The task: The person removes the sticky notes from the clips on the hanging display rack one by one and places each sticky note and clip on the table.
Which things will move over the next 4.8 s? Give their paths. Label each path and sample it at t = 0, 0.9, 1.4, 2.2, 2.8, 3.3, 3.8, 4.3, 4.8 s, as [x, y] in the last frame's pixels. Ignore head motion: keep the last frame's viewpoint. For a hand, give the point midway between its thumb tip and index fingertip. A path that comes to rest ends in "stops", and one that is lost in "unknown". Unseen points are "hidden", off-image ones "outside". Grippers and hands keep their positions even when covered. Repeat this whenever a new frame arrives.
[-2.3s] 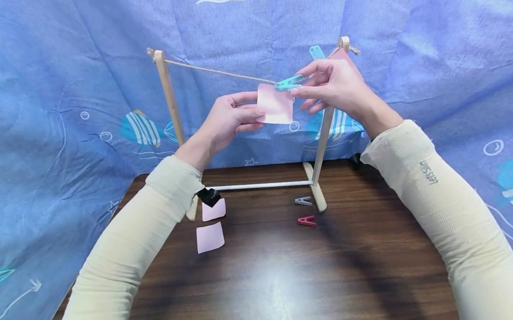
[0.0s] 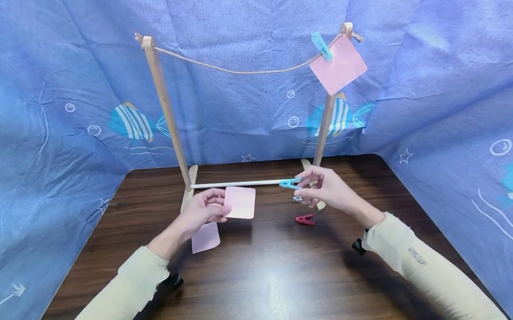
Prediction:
pink sticky note: [240, 203] [239, 227] [237, 231] [237, 230] [239, 234] stops
light blue clothespin: [290, 184] [283, 219] [283, 222] stops
left hand: [228, 204] [228, 227] [229, 230] [229, 228] [229, 232] [232, 228] [242, 208] [259, 169] [265, 147]
right hand: [297, 188] [286, 221] [287, 225] [287, 223] [288, 221] [292, 209] [292, 169] [302, 111] [322, 62]

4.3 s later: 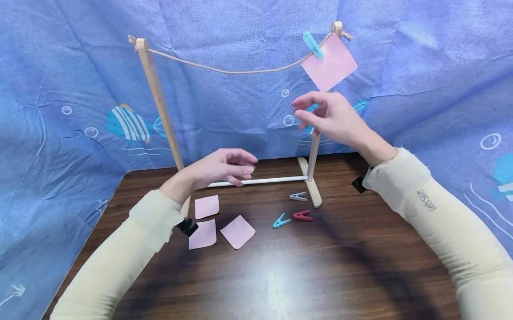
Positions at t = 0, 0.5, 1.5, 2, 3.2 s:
pink sticky note: [329, 63] [329, 63] [316, 71] [307, 83] [286, 90]
light blue clothespin: [313, 45] [313, 45] [309, 45] [301, 51] [295, 66]
left hand: [254, 167] [260, 146] [261, 130] [260, 119] [271, 92]
right hand: [295, 109] [312, 61] [306, 36] [300, 46] [304, 60]

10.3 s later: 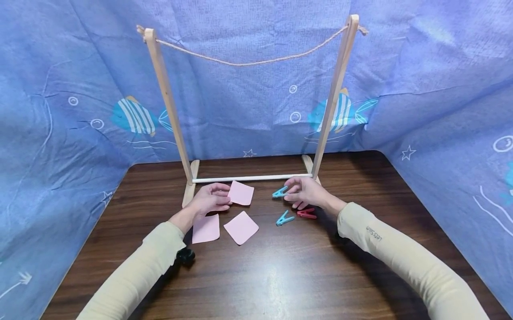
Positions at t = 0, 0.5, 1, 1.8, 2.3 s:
right hand: [285, 193] [285, 195] [285, 195] [291, 189] [294, 188]

